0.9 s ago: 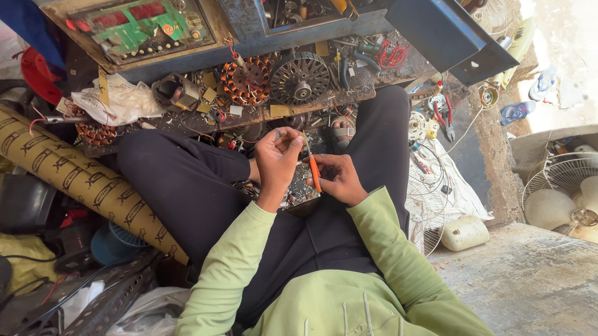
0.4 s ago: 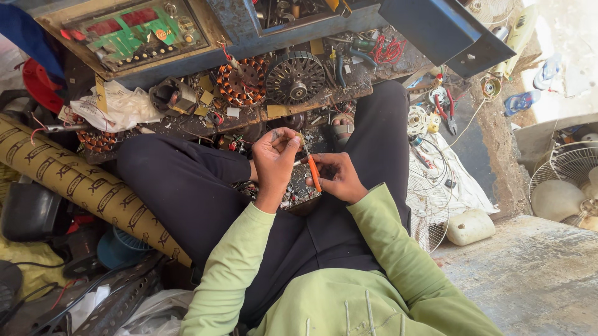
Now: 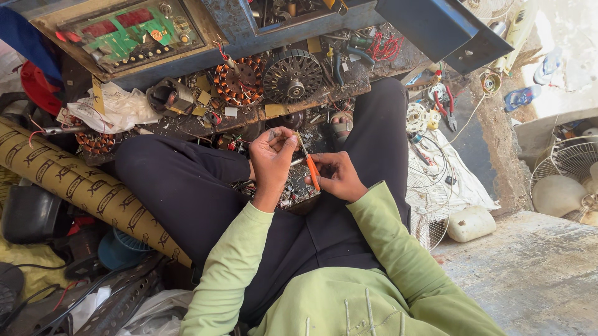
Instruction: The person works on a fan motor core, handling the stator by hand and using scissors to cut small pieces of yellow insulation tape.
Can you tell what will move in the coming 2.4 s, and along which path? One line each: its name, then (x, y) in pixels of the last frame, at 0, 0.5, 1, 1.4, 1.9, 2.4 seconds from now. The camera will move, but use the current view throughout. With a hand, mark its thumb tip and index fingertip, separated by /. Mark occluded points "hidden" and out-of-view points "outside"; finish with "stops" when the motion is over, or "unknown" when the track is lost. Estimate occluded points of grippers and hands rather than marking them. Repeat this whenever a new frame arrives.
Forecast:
orange-handled scissors: (309, 162) (310, 161) (335, 134) (368, 99) (341, 48) (341, 48)
small piece of yellow insulation tape: (296, 135) (296, 135) (301, 141) (305, 146) (292, 112) (278, 72)
left hand: (294, 137)/(292, 134) (295, 138)/(293, 135) (292, 137)/(286, 129) (302, 149)/(303, 136) (289, 117)/(281, 92) (276, 67)/(278, 65)
right hand: (306, 180)/(302, 162) (307, 178)/(307, 163) (332, 145)/(343, 130) (375, 100)/(377, 96) (300, 124)/(297, 113) (288, 77)/(291, 77)

